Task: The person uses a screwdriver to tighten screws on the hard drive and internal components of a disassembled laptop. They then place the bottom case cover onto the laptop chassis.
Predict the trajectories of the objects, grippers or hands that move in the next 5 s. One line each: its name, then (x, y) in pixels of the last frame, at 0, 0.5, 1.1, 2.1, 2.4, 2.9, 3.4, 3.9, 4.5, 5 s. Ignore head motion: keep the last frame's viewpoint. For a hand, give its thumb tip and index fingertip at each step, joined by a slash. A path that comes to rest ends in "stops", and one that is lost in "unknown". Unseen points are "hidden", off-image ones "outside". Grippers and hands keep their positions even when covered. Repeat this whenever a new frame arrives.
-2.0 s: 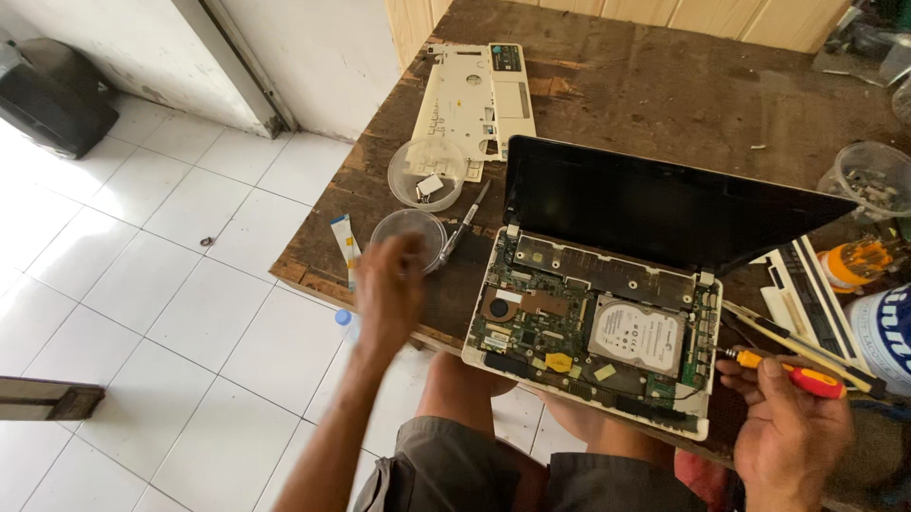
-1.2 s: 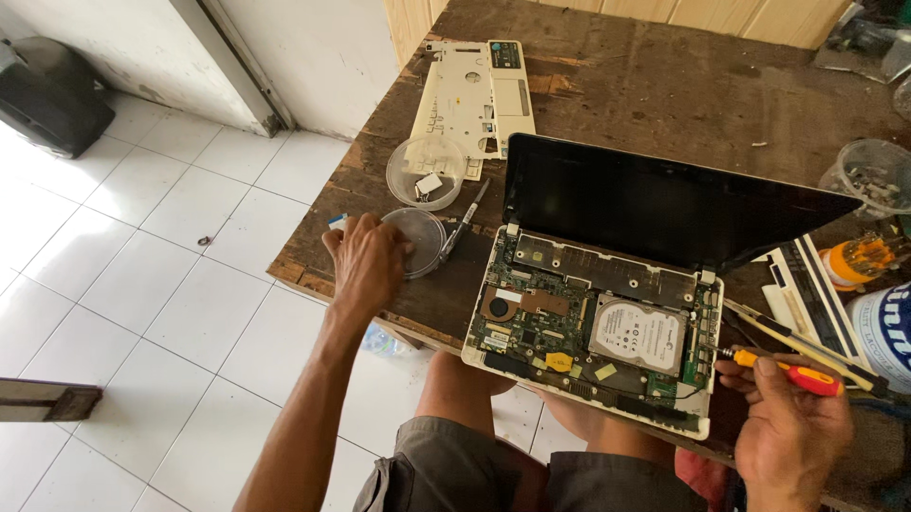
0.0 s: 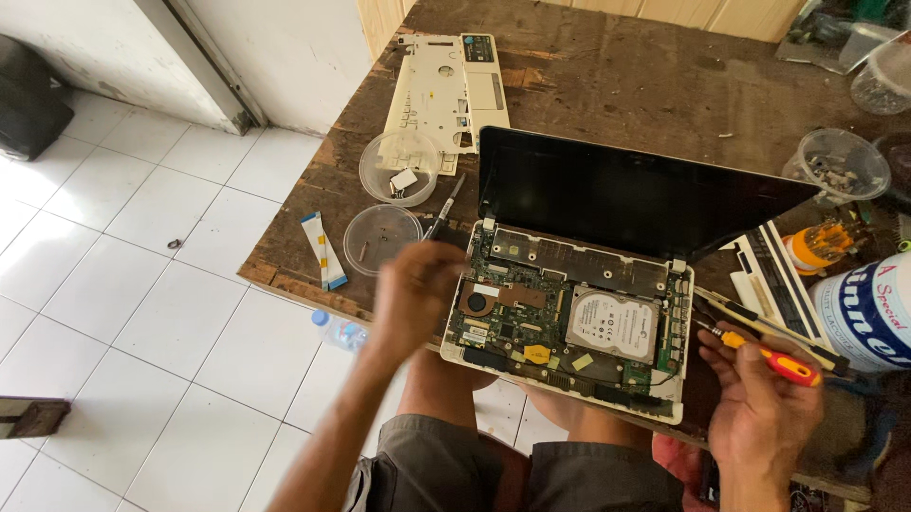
red and yellow screwdriver: (769, 358) (774, 358) (685, 350) (668, 342) (699, 347) (711, 376) (703, 377) (696, 374) stops
left hand: (459, 268)/(463, 261) (609, 330)/(616, 313) (608, 334)/(618, 311) (610, 338)/(623, 310) (615, 346)/(626, 295) (600, 332)/(618, 297) (591, 342)/(615, 297) (596, 335)/(617, 297) (594, 335)/(615, 297) (589, 341)/(615, 296)
right hand: (744, 348)/(761, 341) (744, 349)/(748, 338) (655, 351)/(670, 334) (642, 345)/(659, 337) (662, 351)/(675, 339) (681, 375)/(690, 365) (672, 376)/(684, 368) (665, 375)/(677, 365) stops

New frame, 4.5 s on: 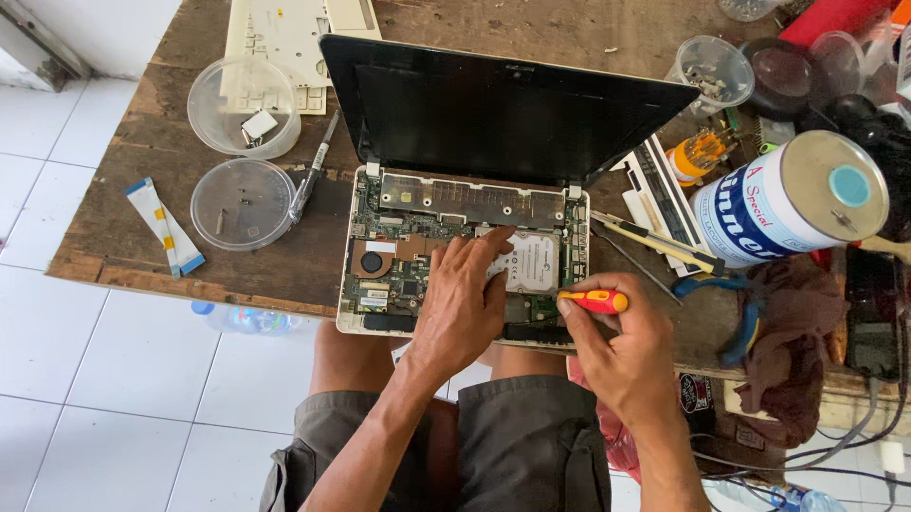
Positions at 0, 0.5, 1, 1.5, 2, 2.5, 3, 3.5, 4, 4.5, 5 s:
red and yellow screwdriver: (592, 299) (589, 299) (588, 295) (593, 295) (593, 291) (589, 290) (587, 288) (573, 288) (580, 276) (582, 285) (578, 285)
left hand: (496, 276)/(512, 233) (491, 284)/(512, 231) (501, 279)/(522, 240) (532, 287)/(558, 274) (536, 292)/(560, 277) (540, 294)/(560, 282) (550, 306)/(556, 288) (545, 296)/(550, 294) (552, 299)/(536, 306) (555, 300)/(542, 305) (554, 308)/(537, 309)
right hand: (565, 306)/(576, 293) (564, 305)/(576, 294) (561, 299)/(576, 290) (565, 294)/(581, 284) (562, 294)/(580, 283) (559, 291)/(580, 284) (558, 290)/(584, 285) (573, 305)/(571, 280) (542, 280)/(603, 290) (557, 281)/(618, 302) (555, 283)/(607, 300)

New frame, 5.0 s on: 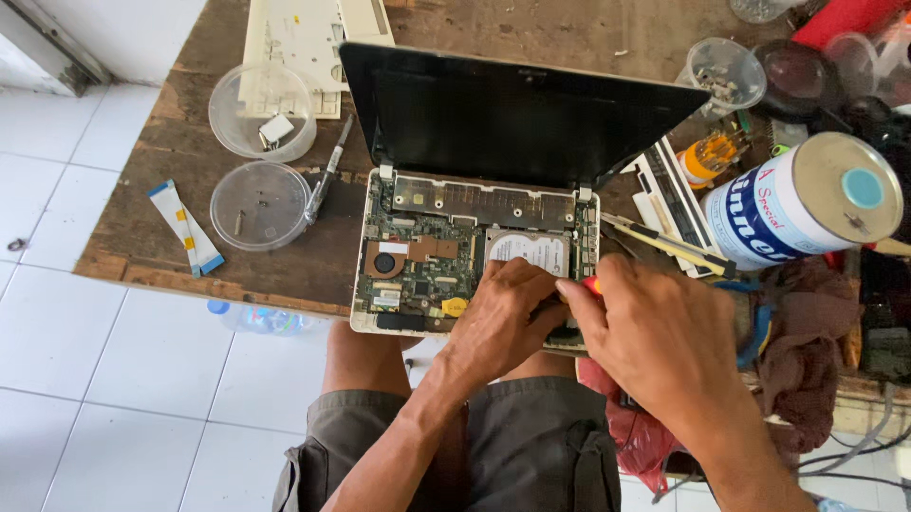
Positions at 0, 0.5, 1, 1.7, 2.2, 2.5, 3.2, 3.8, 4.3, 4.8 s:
red and yellow screwdriver: (588, 286) (578, 290) (597, 281) (566, 289) (576, 290) (588, 293) (574, 292) (563, 292) (588, 296) (613, 301)
left hand: (563, 308)/(547, 310) (560, 301)/(562, 299) (538, 287)/(565, 262) (551, 296)/(539, 312) (550, 290)/(563, 300) (552, 293)/(568, 290) (530, 299)/(539, 310) (534, 297)/(540, 302) (541, 299)/(568, 258) (543, 296)/(565, 255)
right hand: (564, 283)/(617, 300) (581, 304)/(597, 298) (557, 282)/(626, 297) (564, 302)/(568, 289) (587, 291)/(579, 294) (605, 306)/(581, 307) (552, 297)/(575, 287) (573, 296)/(559, 287) (578, 297)/(583, 302) (601, 308)/(599, 301)

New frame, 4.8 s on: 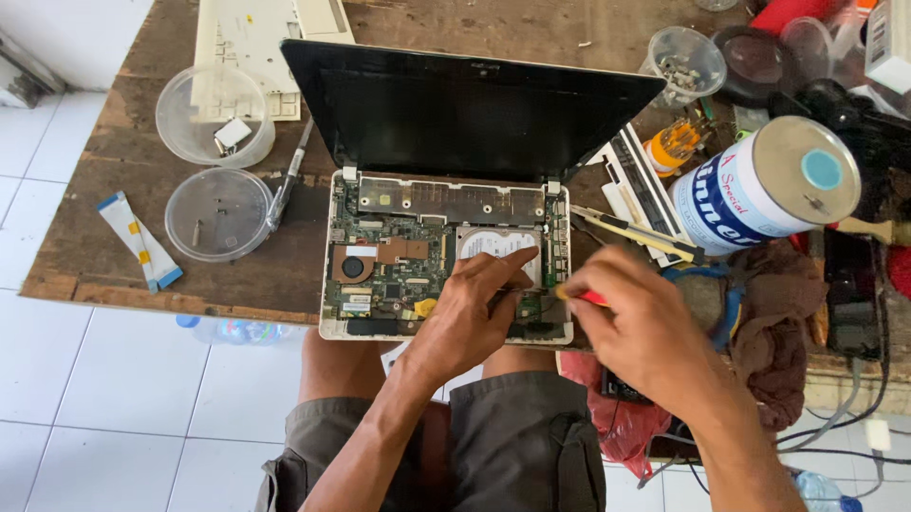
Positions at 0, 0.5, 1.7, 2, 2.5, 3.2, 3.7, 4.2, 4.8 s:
red and yellow screwdriver: (584, 294) (594, 306) (583, 293) (572, 296) (590, 294) (595, 284) (597, 291) (570, 287) (565, 285)
left hand: (514, 293)/(535, 250) (512, 292)/(532, 246) (504, 278)/(519, 241) (503, 276)/(520, 240) (521, 298)/(531, 248) (522, 277)/(530, 277) (519, 289)/(532, 289) (489, 271)/(496, 256) (190, 233)/(180, 201)
right hand: (572, 303)/(569, 296) (575, 308)/(577, 302) (572, 294)/(566, 287) (561, 297)/(558, 289) (577, 294)/(572, 289) (587, 284)/(586, 272) (587, 285)/(588, 274) (576, 274)/(567, 275) (570, 276)/(570, 268)

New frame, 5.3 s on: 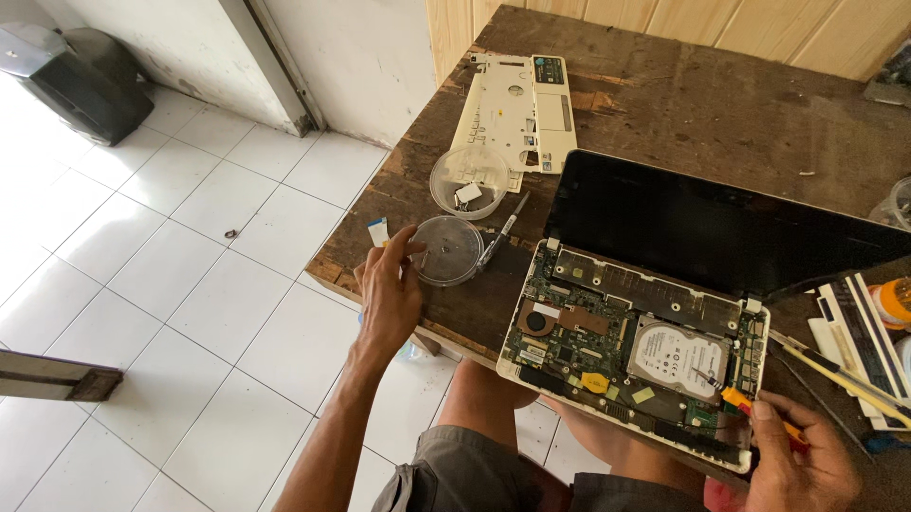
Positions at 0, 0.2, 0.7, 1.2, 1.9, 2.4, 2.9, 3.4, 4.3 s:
red and yellow screwdriver: (750, 408) (751, 408) (752, 410) (753, 411) (756, 415) (804, 428) (812, 435) (818, 440) (828, 448)
long white and black laptop battery: (863, 341) (863, 341) (863, 341) (863, 341) (863, 341) (863, 341) (863, 341) (863, 341) (863, 295)
left hand: (407, 272)/(417, 230) (422, 267)/(428, 221) (432, 259)/(446, 214) (521, 348)/(516, 304) (557, 400)/(549, 346) (562, 395)/(564, 357) (572, 395)/(556, 317) (540, 358)/(528, 298) (567, 341)/(557, 285)
right hand: (760, 400)/(763, 393) (761, 402)/(763, 393) (765, 403)/(764, 395) (769, 409)/(770, 399) (769, 413)/(770, 402) (809, 425)/(817, 417) (807, 416)/(818, 399) (777, 391)/(783, 371) (809, 308)/(830, 283)

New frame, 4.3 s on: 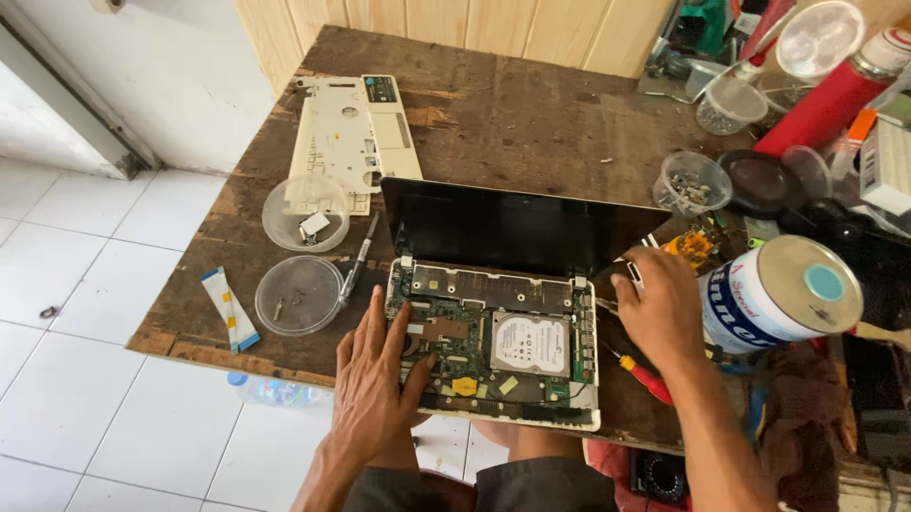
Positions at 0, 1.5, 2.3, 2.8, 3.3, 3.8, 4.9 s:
white laptop case cover with touchpad: (354, 137) (354, 137) (365, 133) (314, 3) outside (537, 342) (491, 345)
long white and black laptop battery: (649, 259) (664, 303) stops
left hand: (427, 358)/(408, 305) (368, 299)/(370, 269) (355, 161)/(292, 118) (303, 42)/(297, 43) (103, 9)/(71, 42) (425, 334)/(441, 331) (393, 414)/(366, 355)
right hand: (616, 278)/(626, 254) (564, 352)/(570, 326) (565, 354)/(572, 327) (560, 349)/(565, 323) (590, 372)/(603, 343) (656, 406)/(659, 312) (566, 416)/(605, 380)

